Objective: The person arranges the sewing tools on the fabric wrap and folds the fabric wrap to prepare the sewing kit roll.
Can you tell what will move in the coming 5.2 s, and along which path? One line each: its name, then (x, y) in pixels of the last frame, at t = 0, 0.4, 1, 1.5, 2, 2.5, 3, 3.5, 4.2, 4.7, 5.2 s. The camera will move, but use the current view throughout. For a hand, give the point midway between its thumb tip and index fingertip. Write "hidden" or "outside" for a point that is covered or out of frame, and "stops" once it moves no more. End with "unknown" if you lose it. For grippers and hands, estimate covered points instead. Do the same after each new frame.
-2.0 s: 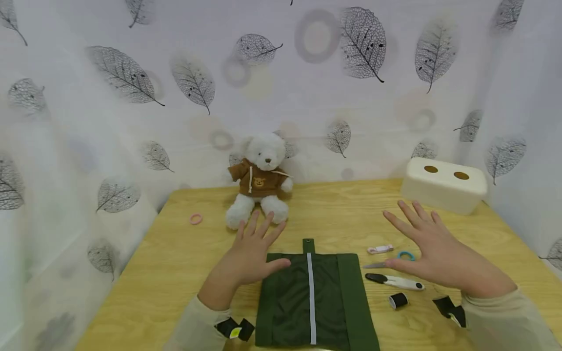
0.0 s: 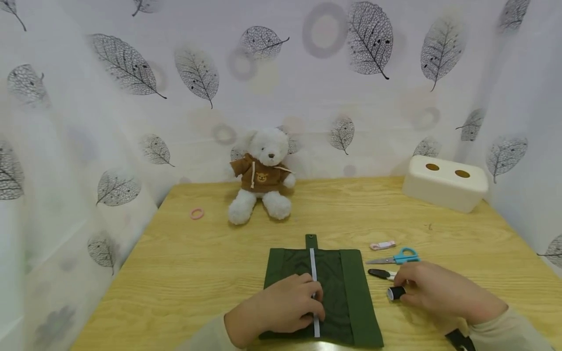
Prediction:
black thread spool: (396, 293) (369, 305) (331, 327) (326, 324) (325, 322) (324, 322) stops
left hand: (319, 321) (318, 324) (318, 323) (317, 322) (317, 321) (318, 321) (315, 322) (315, 325) (314, 300) (319, 303) (317, 305)
right hand: (395, 298) (371, 309) (332, 329) (325, 329) (325, 328) (323, 326) (321, 327) (320, 329) (366, 282) (394, 275) (398, 279)

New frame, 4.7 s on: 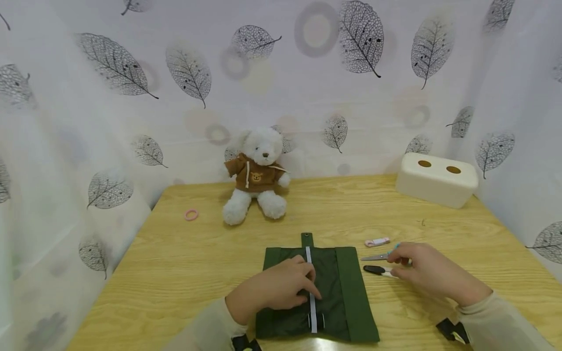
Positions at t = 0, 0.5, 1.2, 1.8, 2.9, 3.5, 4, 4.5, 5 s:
white thread snips with black cap: (391, 273) (391, 273) (392, 271) (365, 279) (334, 298) (326, 297) stops
right hand: (388, 271) (393, 275) (392, 277) (368, 284) (338, 304) (332, 303) (326, 303) (323, 302) (346, 275)

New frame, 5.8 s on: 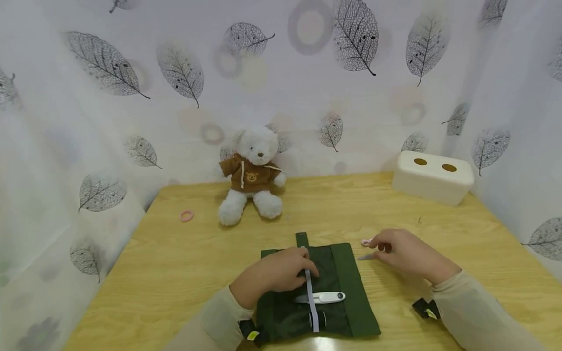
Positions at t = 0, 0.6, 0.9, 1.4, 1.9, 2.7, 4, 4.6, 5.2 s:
blue-handled scissors: (384, 255) (389, 256) (388, 256) (389, 255) (387, 254) (369, 264) (341, 276) (327, 280) (322, 282)
right hand: (371, 253) (392, 250) (395, 252) (399, 255) (394, 256) (377, 264) (351, 275) (339, 282) (334, 284)

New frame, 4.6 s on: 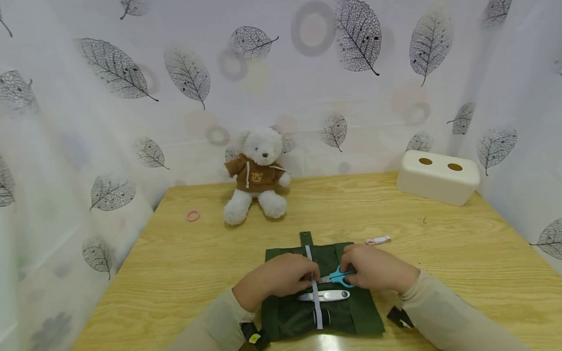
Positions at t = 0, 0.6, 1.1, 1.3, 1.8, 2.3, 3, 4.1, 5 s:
small pink and white sewing tool: (378, 241) (378, 241) (378, 241) (378, 241) (378, 240) (377, 240) (379, 243) (326, 269) (321, 271)
left hand: (315, 285) (315, 287) (315, 286) (316, 286) (311, 272) (312, 268) (309, 270) (314, 268) (317, 269)
right hand: (343, 280) (338, 283) (335, 283) (334, 282) (363, 254) (380, 238) (382, 246) (333, 271) (331, 273)

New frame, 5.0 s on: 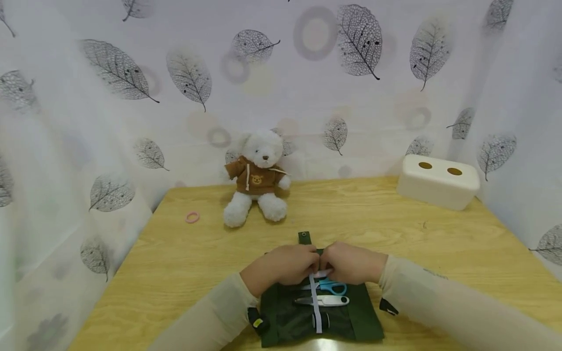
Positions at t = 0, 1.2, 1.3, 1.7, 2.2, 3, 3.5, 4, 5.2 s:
dark green fabric wrap: (318, 292) (317, 294) (317, 294) (317, 293) (314, 284) (315, 279) (314, 276) (315, 271) (314, 258)
left hand: (316, 273) (319, 302) (322, 318) (321, 329) (318, 308) (320, 301) (318, 293) (317, 278) (312, 257)
right hand: (330, 277) (325, 282) (330, 294) (335, 338) (337, 313) (329, 283) (332, 296) (330, 282) (323, 253)

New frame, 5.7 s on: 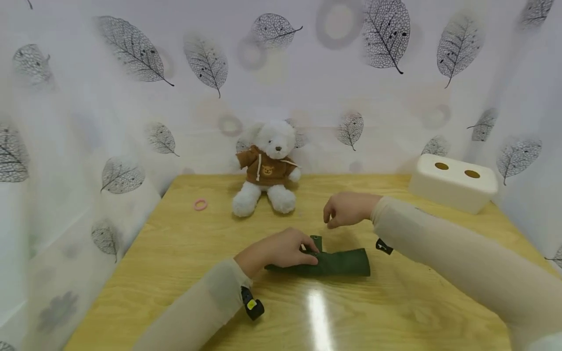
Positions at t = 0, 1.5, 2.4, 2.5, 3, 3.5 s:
dark green fabric wrap: (319, 263) (329, 280) (330, 274) stops
right hand: (326, 228) (329, 258) (325, 268) stops

